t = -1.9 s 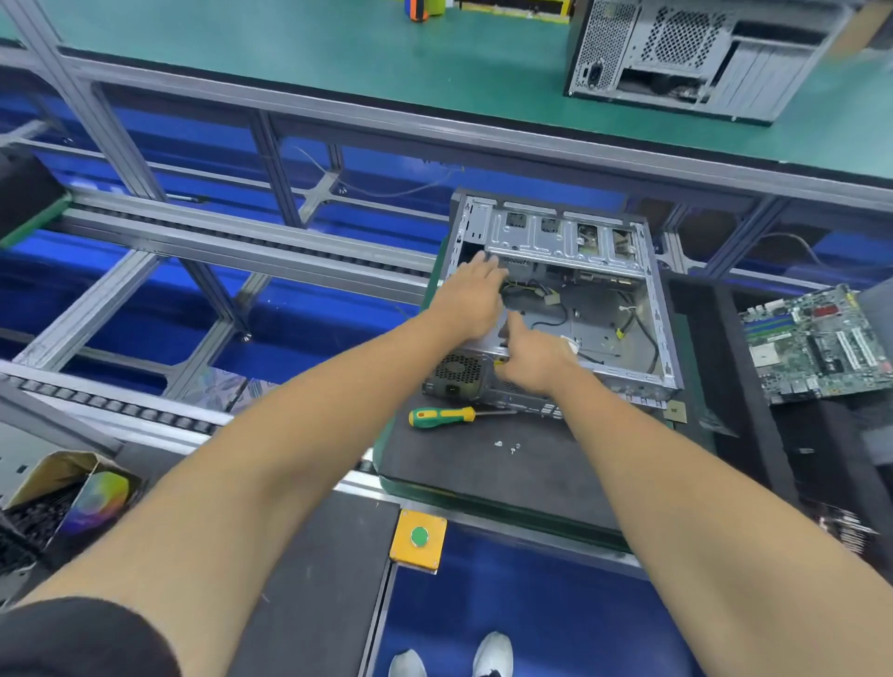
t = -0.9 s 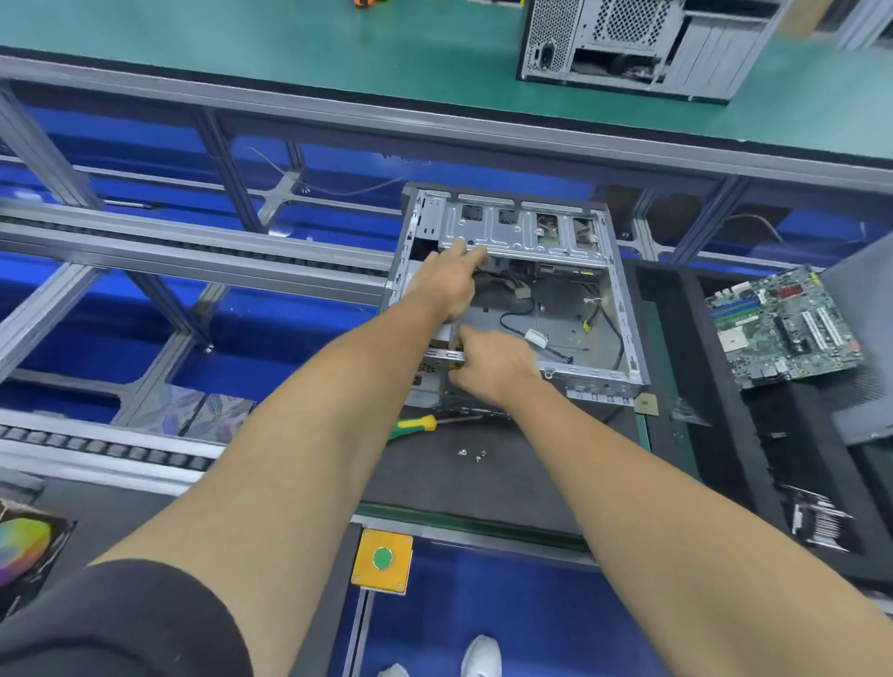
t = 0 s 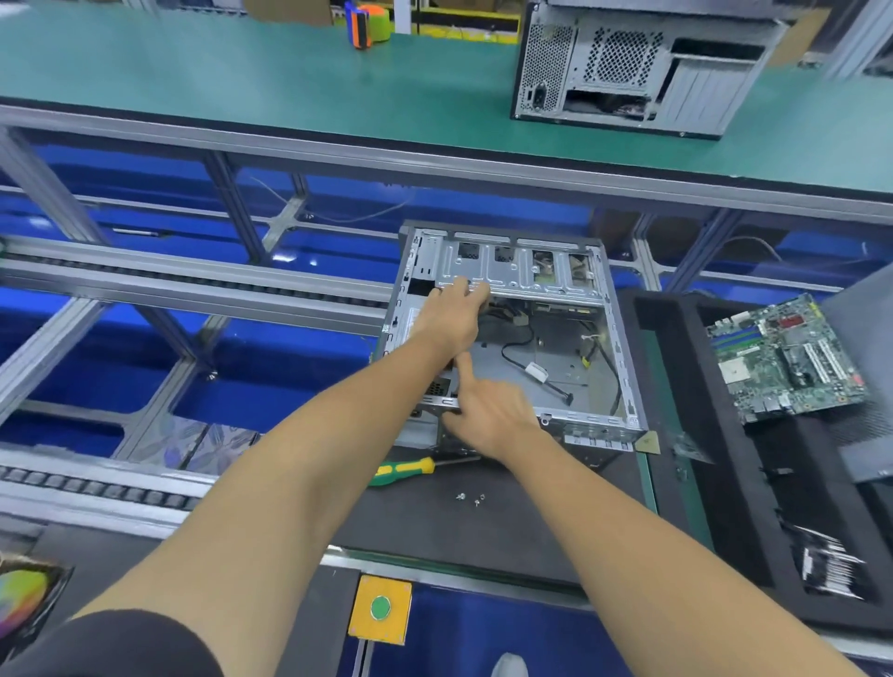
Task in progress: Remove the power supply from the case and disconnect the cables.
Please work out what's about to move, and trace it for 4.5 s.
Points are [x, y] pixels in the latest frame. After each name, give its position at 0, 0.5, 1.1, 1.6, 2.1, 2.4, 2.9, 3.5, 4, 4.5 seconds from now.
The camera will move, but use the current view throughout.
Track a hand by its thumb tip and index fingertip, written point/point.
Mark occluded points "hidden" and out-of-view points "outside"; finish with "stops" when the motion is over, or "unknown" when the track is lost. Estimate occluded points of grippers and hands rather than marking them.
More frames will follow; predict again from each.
grey metal power supply: [433, 349] [432, 351] [432, 360] [431, 353] [434, 331] [430, 297] [410, 260] [502, 189] [557, 196] [471, 259]
yellow and black power cable bundle: [505, 313] [505, 313] [505, 313] [505, 313] [505, 313] [505, 313] [517, 311] [555, 301] [554, 325] [513, 358]
left hand: [459, 311]/[474, 303] [464, 296]/[452, 283] [474, 351]/[453, 318] [472, 348]/[457, 317] [476, 298]/[460, 257] [476, 247]/[461, 226] [443, 253]/[485, 232] [535, 174]/[595, 152] [595, 172]/[649, 162] [491, 261]/[540, 260]
right hand: [451, 409]/[461, 353] [448, 409]/[457, 362] [447, 404]/[462, 348] [445, 408]/[460, 346] [458, 375]/[488, 303] [500, 334]/[506, 316] [509, 364]/[552, 317] [568, 332]/[573, 296] [569, 343]/[579, 329] [543, 391]/[538, 347]

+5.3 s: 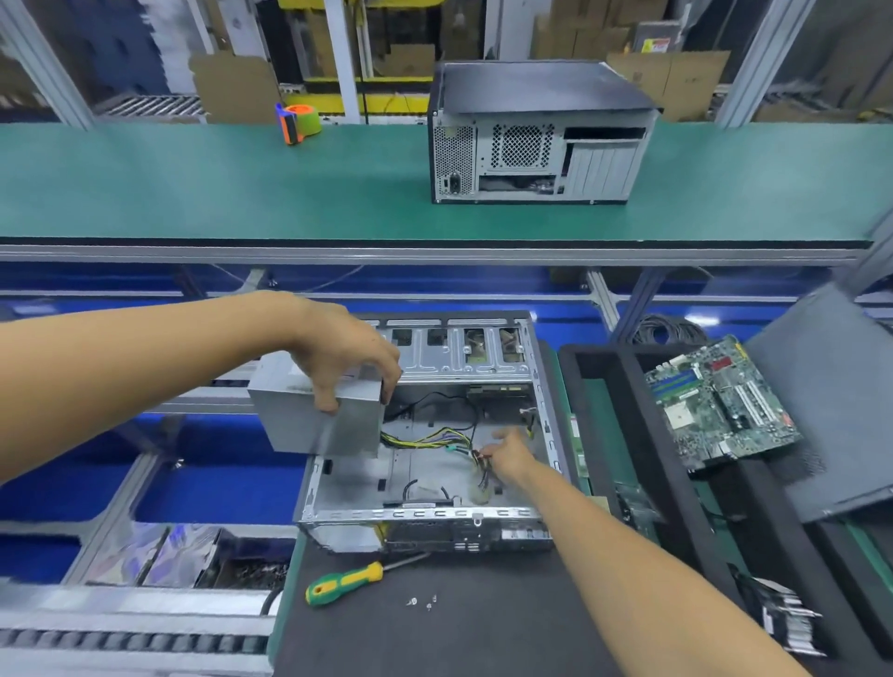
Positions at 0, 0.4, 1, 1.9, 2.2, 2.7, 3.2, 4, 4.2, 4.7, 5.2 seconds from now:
grey metal power supply: [321, 405] [325, 406] [327, 407] [351, 398] [359, 395] [382, 403] [378, 447] [368, 462] [366, 460] [365, 457] [366, 450]
yellow and black power cable bundle: [444, 440] [455, 425] [453, 438] [474, 424] [487, 403] [501, 394] [491, 404] [457, 428] [455, 428] [448, 431] [474, 454]
left hand: [331, 416]/[384, 406] [340, 417]/[390, 404] [341, 418]/[392, 404] [368, 402]/[416, 386] [381, 372]/[411, 350] [394, 382]/[415, 351] [401, 434]/[409, 394] [399, 441]/[389, 410] [397, 441]/[386, 412] [390, 430]/[399, 398] [466, 468]/[479, 437]
right hand: [501, 452]/[497, 437] [499, 444]/[477, 441] [488, 424]/[479, 431] [520, 422]/[499, 426] [507, 412]/[488, 418] [523, 401]/[506, 407] [505, 423]/[491, 420] [490, 463]/[482, 443] [486, 458]/[491, 443] [469, 464]/[466, 447] [479, 441]/[489, 436]

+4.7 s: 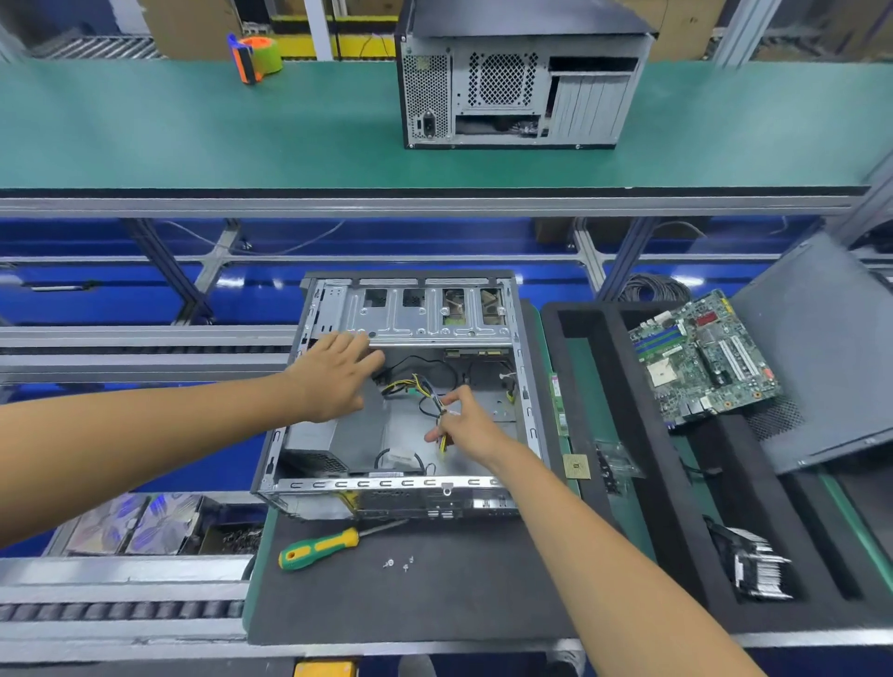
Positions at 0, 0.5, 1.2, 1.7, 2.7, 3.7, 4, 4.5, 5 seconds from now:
black-handled cutting pliers: hidden hidden [627, 507] [618, 515] [626, 501] [483, 420] [476, 417] [472, 428] [467, 429]
yellow and black power cable bundle: [423, 392] [468, 418] [551, 401] [562, 397] [470, 403] [397, 371] [396, 368] [396, 370] [400, 388]
left hand: [361, 393]/[371, 359] [442, 430]/[455, 398] [459, 419]/[462, 410] [456, 428]/[459, 417] [414, 394]/[427, 379] [392, 365]/[394, 358] [390, 362]/[402, 355] [386, 359]/[400, 356] [404, 393]/[409, 378]
right hand: [445, 425]/[442, 408] [455, 402]/[465, 396] [636, 483]/[625, 478] [614, 527]/[624, 508] [632, 515]/[629, 515] [488, 410]/[476, 412] [484, 406]/[470, 409] [481, 416]/[471, 419] [477, 416]/[467, 414]

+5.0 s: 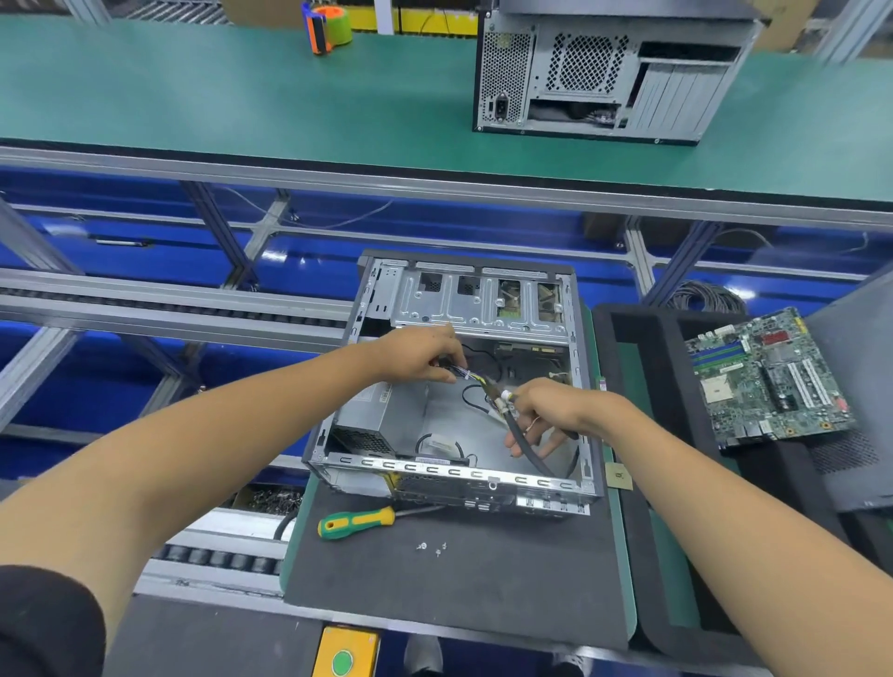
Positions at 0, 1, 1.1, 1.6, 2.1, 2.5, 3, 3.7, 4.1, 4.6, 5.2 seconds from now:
grey metal power supply: [381, 408] [381, 408] [381, 408] [381, 408] [381, 408] [381, 408] [380, 400] [412, 399] [427, 386] [399, 334] [285, 307]
black-handled cutting pliers: [518, 426] [518, 419] [518, 419] [509, 415] [506, 432] [498, 442] [499, 434] [500, 417] [498, 423] [495, 442] [490, 440]
yellow and black power cable bundle: [476, 380] [458, 344] [460, 344] [488, 352] [510, 394] [502, 392] [451, 378] stops
left hand: [453, 381]/[458, 367] [435, 348]/[449, 340] [432, 347]/[447, 346] [447, 370]/[464, 350] [515, 392]/[506, 394] [507, 390]/[498, 390] [406, 385]/[387, 329] [425, 416]/[443, 364] [429, 413]/[446, 362] [428, 359]/[469, 295] [314, 329]/[341, 237]
right hand: [529, 413]/[516, 410] [524, 406]/[520, 426] [522, 407]/[518, 424] [516, 417]/[518, 427] [509, 443]/[518, 439] [511, 447]/[516, 452] [511, 441]/[510, 444] [512, 431]/[509, 429] [512, 439]/[509, 438] [505, 447]/[505, 446] [502, 447]/[494, 452]

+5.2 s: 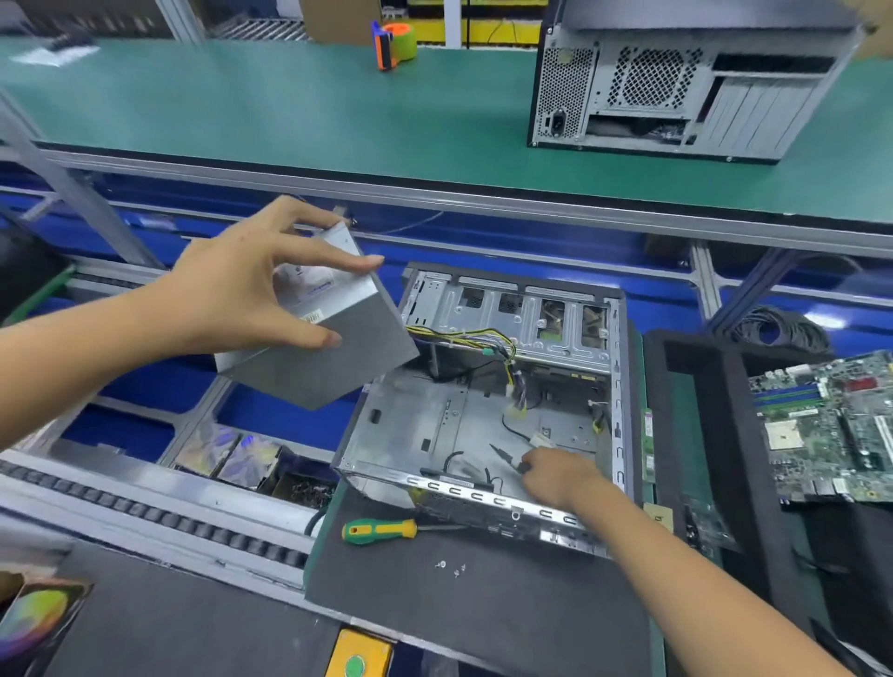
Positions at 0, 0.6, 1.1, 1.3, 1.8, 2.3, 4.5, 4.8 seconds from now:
grey metal power supply: [321, 324] [315, 361] [328, 377] [336, 380] [336, 376] [314, 379] [352, 370] [358, 370]
black-handled cutting pliers: [519, 466] [534, 451] [540, 452] [533, 452] [527, 451] [524, 429] [536, 468] [536, 468]
left hand: [345, 348]/[377, 260] [291, 415]/[353, 361] [257, 422]/[344, 413] [288, 397]/[355, 423] [269, 427]/[352, 404] [318, 402]/[382, 350] [366, 389]/[425, 334] [371, 390]/[431, 337]
right hand: [531, 475]/[523, 478] [543, 454]/[531, 455] [542, 446]/[533, 452] [535, 449]/[526, 455] [531, 444]/[519, 445] [523, 427]/[522, 432] unknown

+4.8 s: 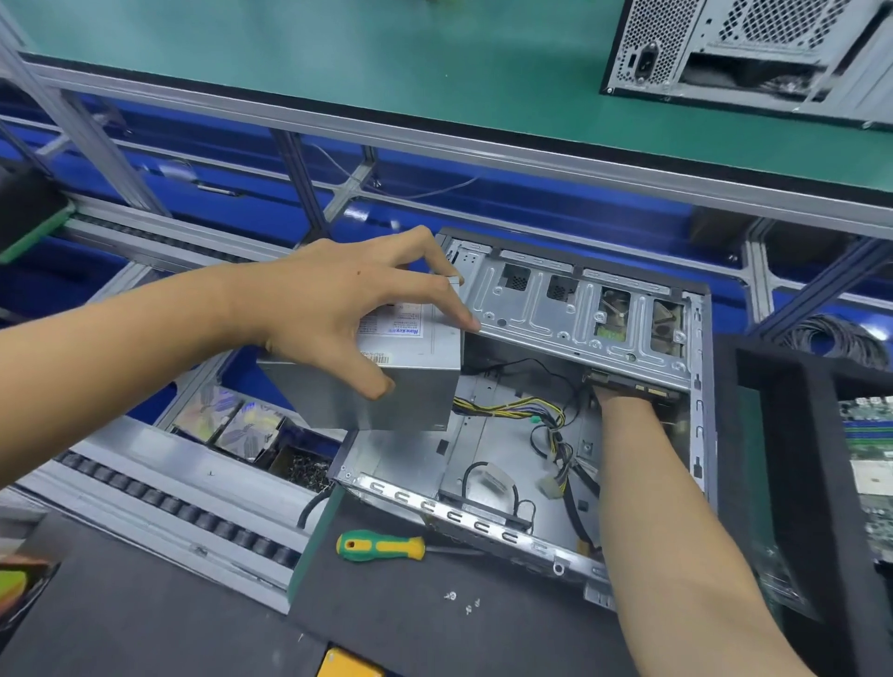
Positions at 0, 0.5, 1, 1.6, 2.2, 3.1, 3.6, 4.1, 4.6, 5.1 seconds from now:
grey metal power supply: [370, 363] [374, 363] [371, 367] [374, 374] [378, 376] [382, 354] [406, 339] [445, 369] [444, 411] [437, 407]
yellow and black power cable bundle: [527, 410] [527, 410] [527, 410] [569, 434] [586, 441] [651, 446] [672, 437] [632, 427] [577, 435] [558, 429]
left hand: [386, 394]/[474, 328] [396, 391]/[478, 327] [389, 390]/[473, 322] [399, 390]/[484, 324] [394, 389]/[481, 323] [407, 314]/[415, 255] [429, 294]/[424, 252] [504, 333]/[456, 271] [500, 408]/[461, 336] [477, 401]/[436, 354]

